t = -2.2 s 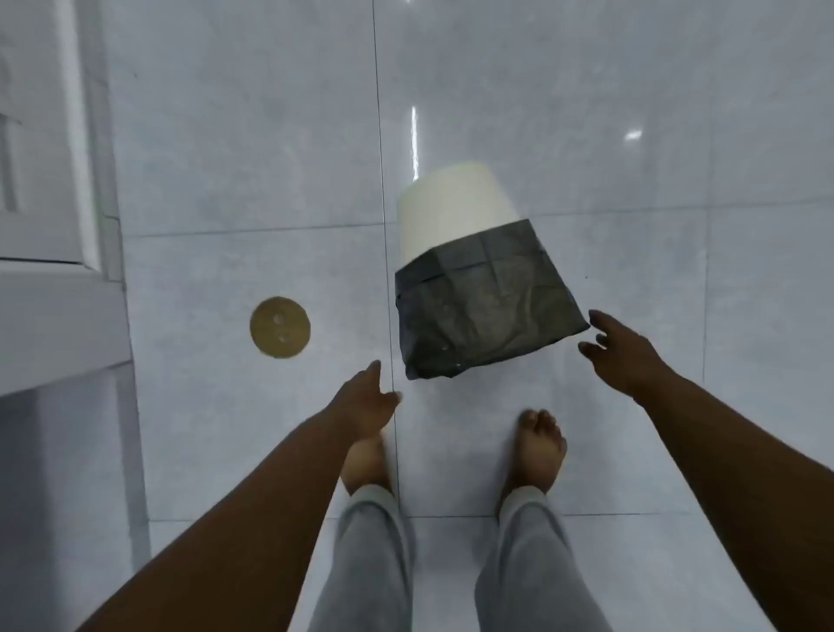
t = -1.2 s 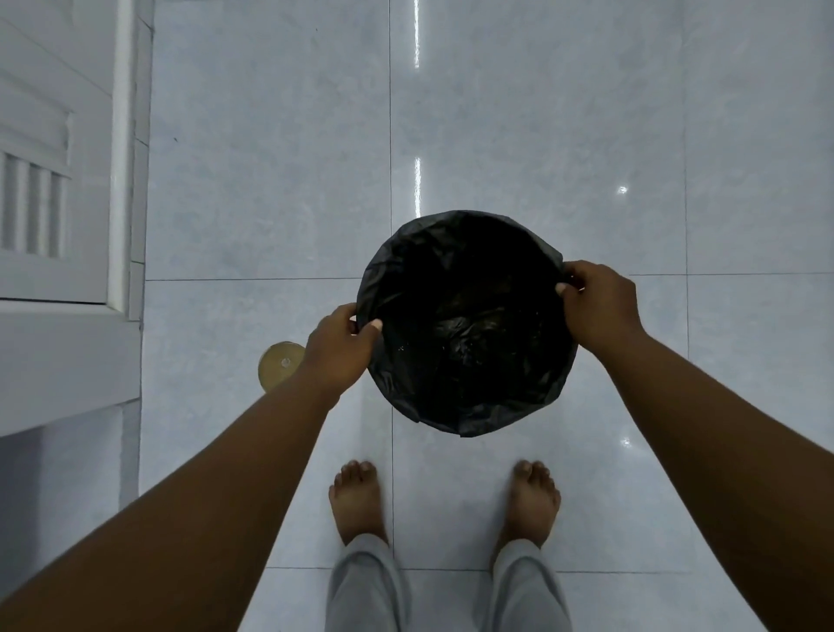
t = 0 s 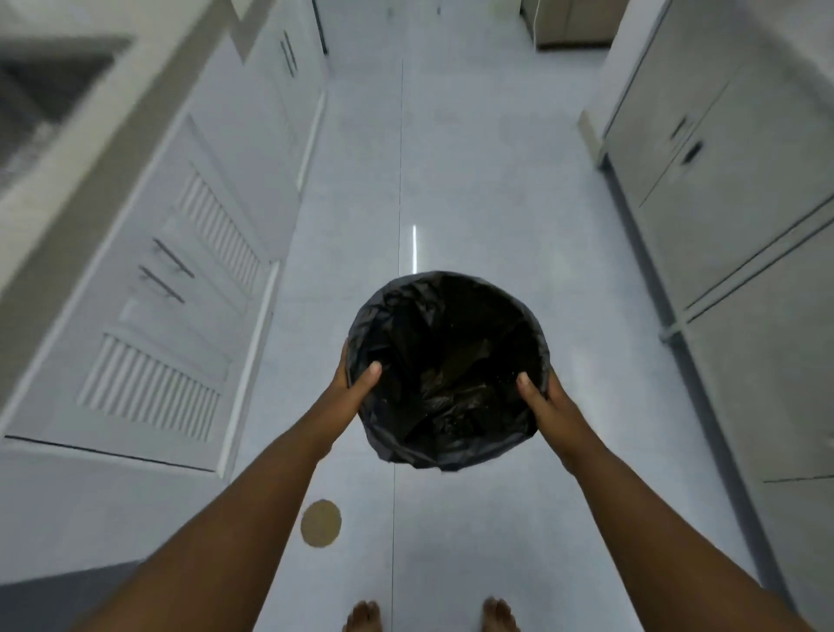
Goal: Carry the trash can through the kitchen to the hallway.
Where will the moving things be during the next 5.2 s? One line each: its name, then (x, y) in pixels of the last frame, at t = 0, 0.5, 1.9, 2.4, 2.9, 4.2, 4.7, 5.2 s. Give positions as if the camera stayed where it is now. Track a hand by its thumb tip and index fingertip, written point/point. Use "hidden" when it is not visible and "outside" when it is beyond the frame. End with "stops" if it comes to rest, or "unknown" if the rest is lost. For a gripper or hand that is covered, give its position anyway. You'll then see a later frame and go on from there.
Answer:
white trash can with black liner: (447, 370) (518, 121) outside outside outside outside outside outside
left hand: (385, 358)/(372, 331) outside outside outside outside outside outside outside
right hand: (519, 372)/(523, 349) outside outside outside outside outside outside outside

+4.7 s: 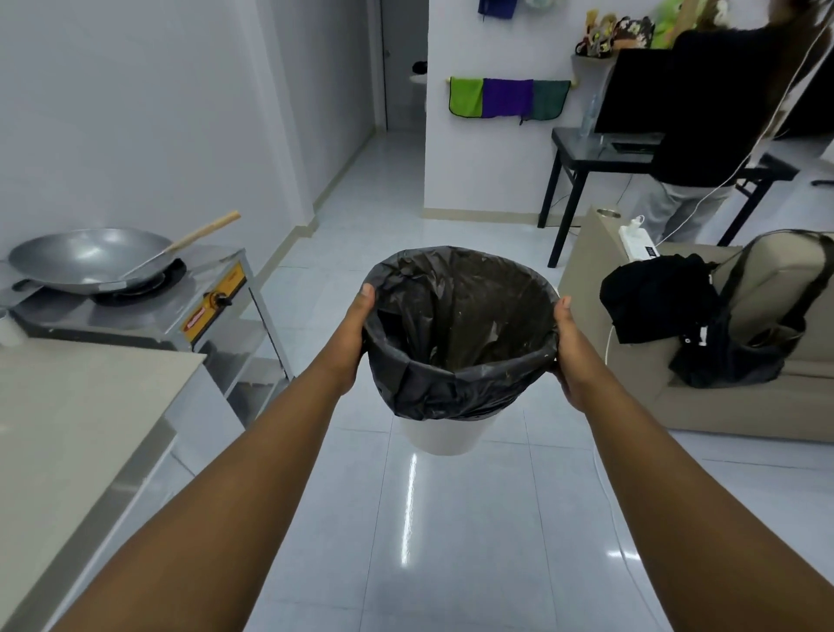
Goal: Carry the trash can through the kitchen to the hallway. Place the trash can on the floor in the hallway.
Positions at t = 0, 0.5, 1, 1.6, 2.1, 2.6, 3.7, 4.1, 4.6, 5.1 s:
white trash can with black liner: (457, 347) (468, 244) (439, 187) (421, 149) (392, 132) (324, 134) (302, 244) (307, 279) stops
left hand: (371, 281)/(394, 287) (412, 199)/(424, 212) (397, 153)/(406, 167) (388, 122)/(392, 135) (362, 116)/(364, 127) (294, 120)/(296, 135) (285, 250)/(288, 263) (290, 286)/(295, 297) (291, 290)/(294, 300) (306, 290)/(316, 296)
right hand: (563, 293)/(539, 304) (532, 207)/(515, 223) (484, 153)/(471, 173) (456, 124)/(446, 139) (416, 106)/(406, 125) (344, 113)/(337, 130) (302, 225)/(303, 241) (306, 261)/(309, 273) (309, 265)/(310, 276) (323, 268)/(325, 282)

